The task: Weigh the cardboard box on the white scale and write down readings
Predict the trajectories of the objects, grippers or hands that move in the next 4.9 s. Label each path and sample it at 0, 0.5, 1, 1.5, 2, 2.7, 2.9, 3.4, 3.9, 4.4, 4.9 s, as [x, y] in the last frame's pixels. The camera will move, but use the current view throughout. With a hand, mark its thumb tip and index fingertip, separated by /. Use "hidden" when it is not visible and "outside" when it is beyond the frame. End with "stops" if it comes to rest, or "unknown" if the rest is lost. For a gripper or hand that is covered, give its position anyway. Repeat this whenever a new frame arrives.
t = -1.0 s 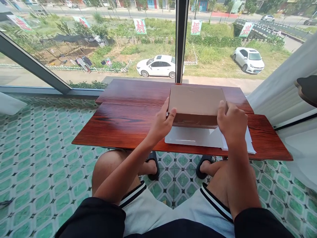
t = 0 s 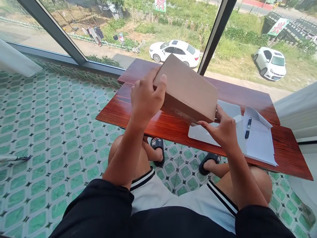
brown cardboard box: [186, 91] [179, 93] [178, 93] [175, 96] [173, 98] [168, 98] stops
left hand: [167, 74]/[167, 66] [165, 75]/[160, 68] [165, 77]/[158, 70] [158, 84]/[153, 76] [155, 87]/[151, 74] [191, 104]/[206, 103] [222, 133]/[223, 137] [231, 165]/[226, 165] [243, 170]/[243, 169] [261, 169]/[259, 167] [255, 170]/[258, 169]
right hand: [196, 121]/[208, 105] [190, 121]/[200, 105] [189, 120]/[200, 104] [187, 121]/[196, 102] [184, 124]/[189, 105] [209, 122]/[201, 120] [217, 130]/[208, 132] [219, 138]/[216, 143] [243, 126]/[237, 126] [254, 128]/[247, 122] [249, 131]/[242, 127]

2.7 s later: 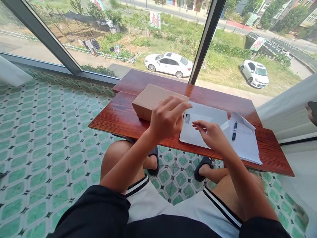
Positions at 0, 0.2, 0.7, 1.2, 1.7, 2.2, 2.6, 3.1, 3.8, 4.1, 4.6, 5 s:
black pen: [235, 131] [235, 131] [235, 131] [235, 131] [235, 131] [237, 131] [239, 131] [267, 135] [271, 137] stops
left hand: [178, 110]/[191, 109] [207, 135]/[209, 139] [219, 165]/[215, 166] [232, 170]/[232, 169] [248, 168]/[247, 166] [244, 170]/[246, 169] [241, 170]/[248, 168] [240, 170]/[247, 168] [238, 171]/[245, 167] [237, 171]/[245, 167] [240, 170]/[243, 166] [240, 171]/[244, 166]
right hand: [198, 126]/[191, 125] [205, 133]/[197, 135] [209, 140]/[206, 145] [229, 128]/[224, 129] [240, 130]/[234, 125] [236, 134]/[230, 130] [240, 134]/[234, 130] [257, 129]/[259, 131] [257, 129]/[255, 135] stops

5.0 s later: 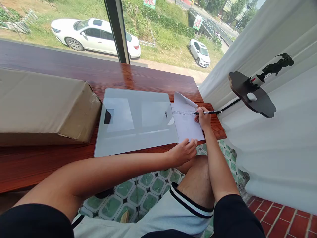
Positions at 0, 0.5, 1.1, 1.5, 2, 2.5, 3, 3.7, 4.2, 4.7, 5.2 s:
black pen: [207, 112] [207, 113] [211, 112] [200, 113] [185, 107] [181, 109] stops
left hand: [190, 154]/[193, 148] [191, 154]/[193, 148] [191, 153]/[194, 148] [192, 152]/[194, 148] [191, 153]/[194, 149] [190, 153]/[192, 150] [188, 159]/[187, 156] outside/[9, 75] outside outside outside
right hand: [198, 108]/[197, 113] [198, 108]/[197, 113] [203, 105]/[200, 111] [195, 106]/[197, 105] [189, 110]/[190, 106] [186, 97]/[185, 101] [181, 96]/[178, 101] [176, 102]/[173, 103] [165, 104]/[161, 100] [90, 135]/[91, 112] [78, 140]/[86, 112]

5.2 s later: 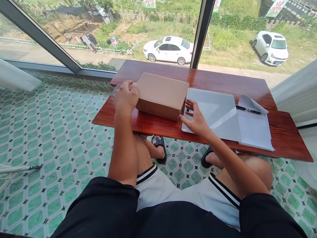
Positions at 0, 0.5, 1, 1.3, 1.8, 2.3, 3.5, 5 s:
brown cardboard box: [161, 96] [162, 96] [161, 95] [160, 96] [161, 96] [164, 88] [220, 89] [226, 101]
left hand: [134, 85]/[133, 83] [136, 85]/[136, 86] [137, 85]/[135, 84] [137, 85]/[137, 86] [141, 82]/[139, 87] [140, 74]/[135, 79] [191, 97]/[190, 82] [197, 103]/[197, 91]
right hand: [180, 116]/[184, 100] [179, 117]/[182, 96] [180, 117]/[183, 94] [180, 116]/[183, 93] [181, 115]/[181, 95] [192, 100]/[190, 85] [263, 92]/[251, 80] [258, 105]/[254, 97]

